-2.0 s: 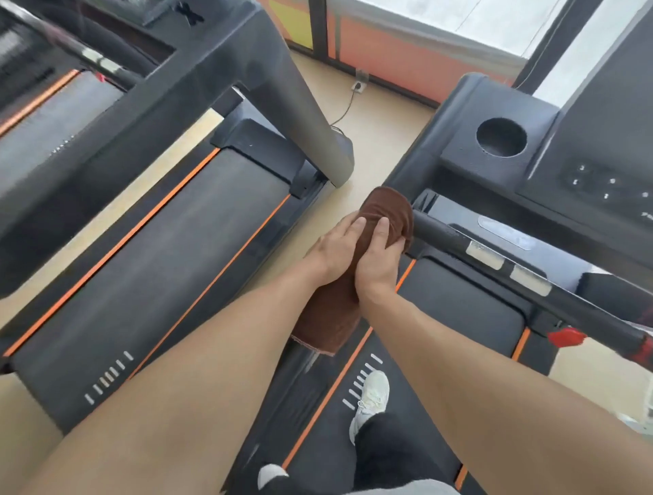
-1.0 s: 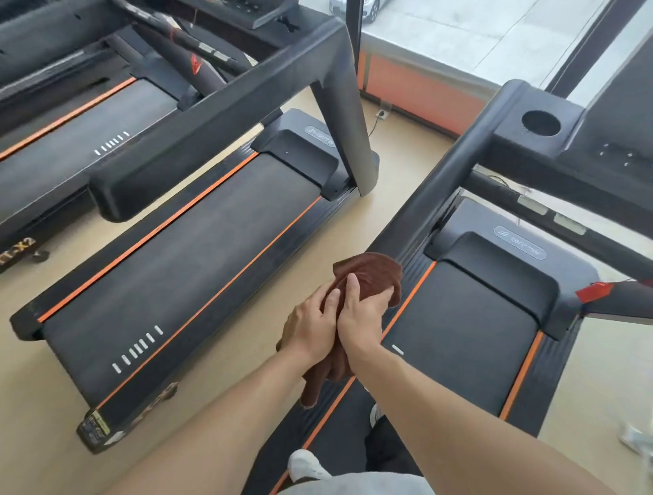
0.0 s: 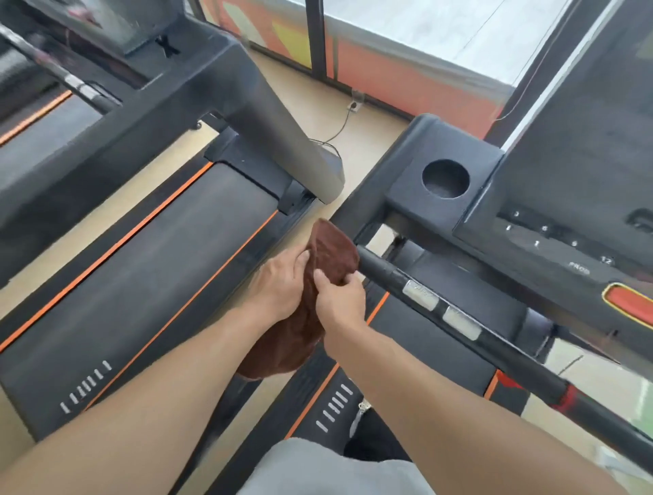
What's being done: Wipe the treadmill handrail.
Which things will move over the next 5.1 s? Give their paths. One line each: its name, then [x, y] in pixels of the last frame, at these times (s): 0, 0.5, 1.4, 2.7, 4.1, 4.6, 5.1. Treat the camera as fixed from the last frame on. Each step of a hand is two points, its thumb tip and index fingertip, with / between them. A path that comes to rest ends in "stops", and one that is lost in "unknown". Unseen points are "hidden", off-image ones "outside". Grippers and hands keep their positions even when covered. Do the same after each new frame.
brown cleaning cloth: [306, 306] [390, 224] [428, 186] [423, 189] [430, 143] [367, 205] [447, 147]
left hand: [303, 249]/[312, 242] [403, 181]/[385, 158] [386, 187]/[365, 157] [386, 192]/[373, 158] [324, 162]/[312, 154] [313, 152]/[312, 148] [326, 160]/[324, 156]
right hand: [321, 264]/[333, 270] [424, 188]/[430, 167] [418, 178]/[419, 183] [429, 183]/[436, 201] [382, 147]/[382, 151] [333, 205]/[345, 212] [465, 122]/[463, 123]

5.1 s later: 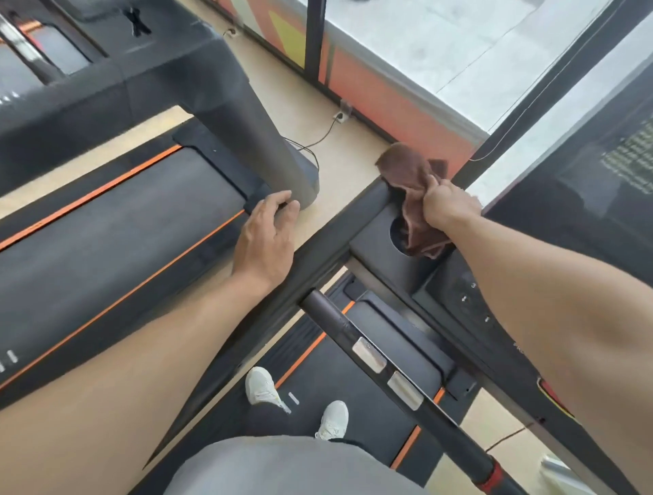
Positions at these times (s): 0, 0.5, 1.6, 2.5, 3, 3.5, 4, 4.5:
brown cleaning cloth: [418, 199] [358, 205] [308, 303] [351, 347] [341, 354] [354, 361] [427, 427] [348, 348]
left hand: [291, 202]/[291, 193] [226, 197]/[233, 195] [294, 295]/[295, 278] [332, 271]/[297, 224] [278, 369]/[280, 347] [333, 406]/[325, 382] [373, 410]/[368, 398] [295, 370]/[305, 368]
right hand: [439, 181]/[437, 178] [314, 227]/[304, 226] [337, 311]/[356, 292] [416, 328]/[424, 325] [302, 327]/[320, 300] [328, 355]/[347, 344] [424, 434]/[425, 422] [304, 320]/[325, 303]

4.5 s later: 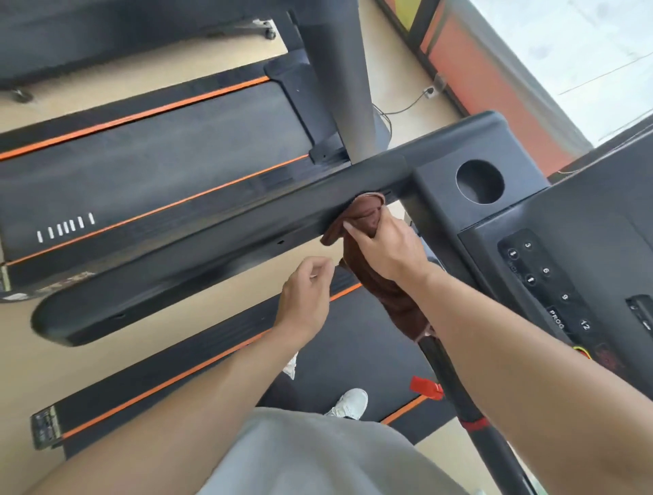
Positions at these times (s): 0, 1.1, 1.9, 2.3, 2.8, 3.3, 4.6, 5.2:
brown cleaning cloth: [380, 265] [430, 357] [399, 301] [384, 272] [429, 353] [428, 347] outside [523, 491]
left hand: [328, 260]/[335, 265] [414, 331]/[412, 333] [368, 309]/[377, 311] [329, 277]/[339, 284] [407, 265]/[408, 273] [440, 295]/[411, 289] [494, 401]/[479, 404] [487, 397]/[469, 397]
right hand: [348, 223]/[370, 221] [413, 360]/[415, 364] [390, 294]/[406, 274] [348, 207]/[351, 212] [401, 359]/[410, 342] [446, 351]/[456, 367] [458, 445]/[492, 429] [472, 435]/[485, 432]

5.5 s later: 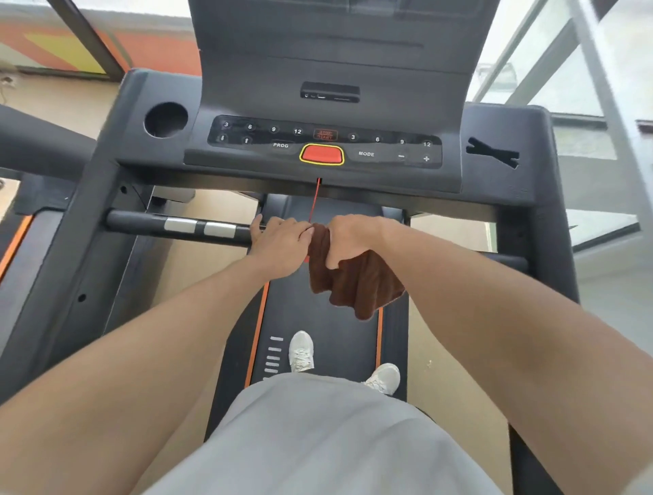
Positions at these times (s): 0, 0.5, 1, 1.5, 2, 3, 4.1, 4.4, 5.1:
brown cleaning cloth: [357, 270] [477, 275] [392, 264] [382, 252] [469, 263] [542, 483] [554, 404] [537, 296] [539, 294]
left hand: [304, 224]/[308, 231] [301, 228]/[309, 238] [303, 226]/[310, 237] [306, 227]/[311, 236] [327, 242]/[330, 223] [557, 447]/[572, 456] [548, 394]/[517, 379] [537, 308]/[514, 296] [543, 309]/[512, 292]
right hand: [331, 267]/[337, 251] [478, 290]/[472, 276] [386, 266]/[383, 249] [319, 261]/[333, 245] [476, 290]/[483, 240] outside [567, 393]/[605, 361] [537, 266]/[565, 233] [551, 258]/[573, 232]

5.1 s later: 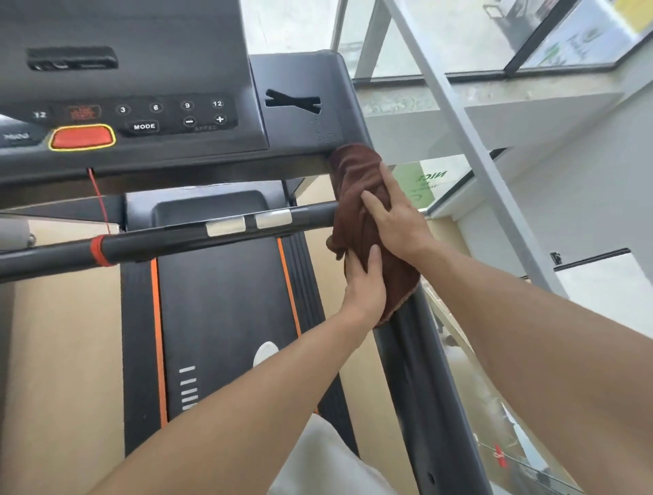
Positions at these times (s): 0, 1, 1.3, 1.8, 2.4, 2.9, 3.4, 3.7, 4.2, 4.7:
brown cleaning cloth: [369, 230] [444, 453] [418, 371] [371, 255] [379, 263] [441, 455] [442, 466] [432, 444] [372, 251] [323, 139]
left hand: [373, 243]/[353, 236] [442, 442]/[406, 408] [407, 347]/[382, 331] [355, 248]/[364, 256] [377, 281]/[359, 272] [460, 477]/[405, 418] outside/[415, 420] [414, 411]/[405, 401] [359, 208]/[343, 197] [279, 57]/[282, 37]
right hand: [366, 192]/[380, 162] [474, 446]/[468, 405] [441, 353]/[443, 320] [366, 218]/[361, 190] [371, 251]/[394, 205] [458, 446]/[463, 404] [448, 484]/[485, 434] [415, 416]/[463, 364] [370, 210]/[379, 175] [282, 99]/[287, 75]

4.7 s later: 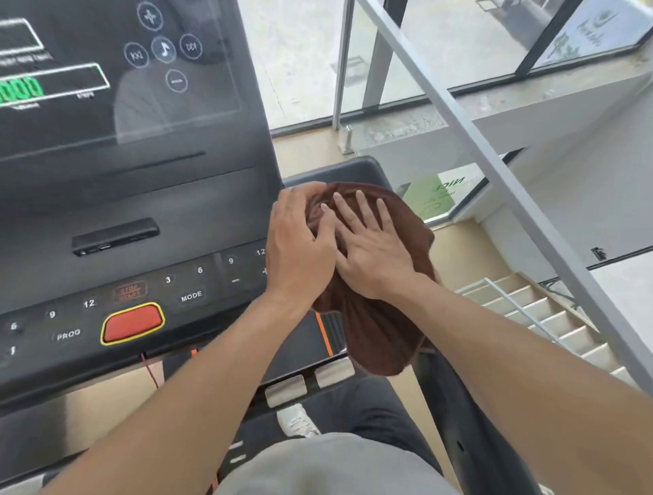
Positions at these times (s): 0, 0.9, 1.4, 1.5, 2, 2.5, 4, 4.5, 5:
brown cleaning cloth: [375, 270] [355, 227] [365, 248] [364, 237] [343, 203] [406, 292] outside outside [445, 349]
left hand: [326, 213]/[326, 190] [319, 165]/[318, 155] [338, 145]/[343, 142] [343, 149]/[347, 144] [292, 192]/[299, 175] [394, 279]/[400, 263] outside outside [414, 365]/[409, 344]
right hand: [328, 240]/[326, 202] [328, 173]/[336, 159] [352, 235]/[351, 201] [370, 220]/[377, 187] [293, 168]/[297, 170] [413, 307]/[430, 281] outside outside [426, 340]/[425, 293]

